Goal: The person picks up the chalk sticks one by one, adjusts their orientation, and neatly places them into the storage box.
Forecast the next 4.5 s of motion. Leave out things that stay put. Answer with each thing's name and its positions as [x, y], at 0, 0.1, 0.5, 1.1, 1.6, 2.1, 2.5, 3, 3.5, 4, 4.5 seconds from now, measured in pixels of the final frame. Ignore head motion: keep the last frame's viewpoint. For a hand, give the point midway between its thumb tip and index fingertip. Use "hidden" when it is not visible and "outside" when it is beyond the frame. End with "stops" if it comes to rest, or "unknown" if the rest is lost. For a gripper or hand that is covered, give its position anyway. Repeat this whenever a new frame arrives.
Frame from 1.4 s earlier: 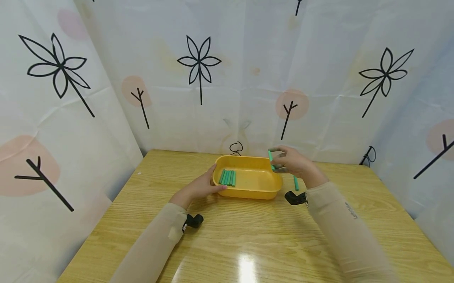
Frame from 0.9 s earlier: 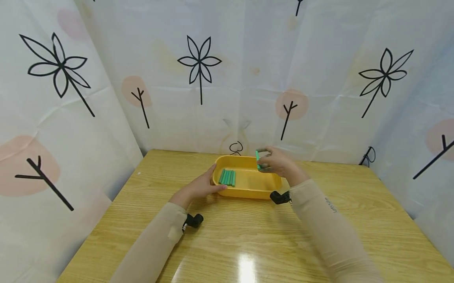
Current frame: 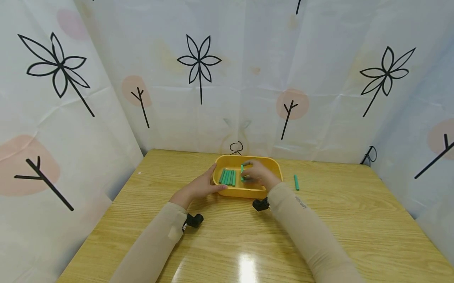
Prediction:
right hand: [240, 170] [240, 171] [239, 174] [241, 173] [246, 169] [254, 165] [263, 163] [277, 162] [290, 166] [297, 172] [296, 176]

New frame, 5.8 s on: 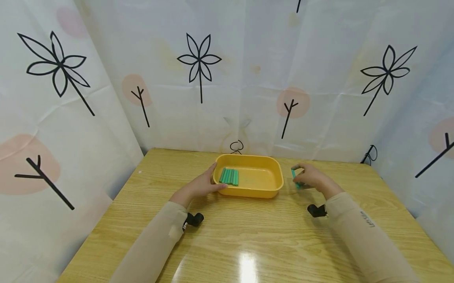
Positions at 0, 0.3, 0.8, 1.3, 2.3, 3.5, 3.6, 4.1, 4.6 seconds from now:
green chalk stick: [295, 178] [292, 173] [281, 163] [267, 161] [246, 170] [240, 178] stops
right hand: [292, 174] [288, 168] [278, 158] [264, 156] [244, 166] [241, 173] [241, 173] [243, 171] [255, 168]

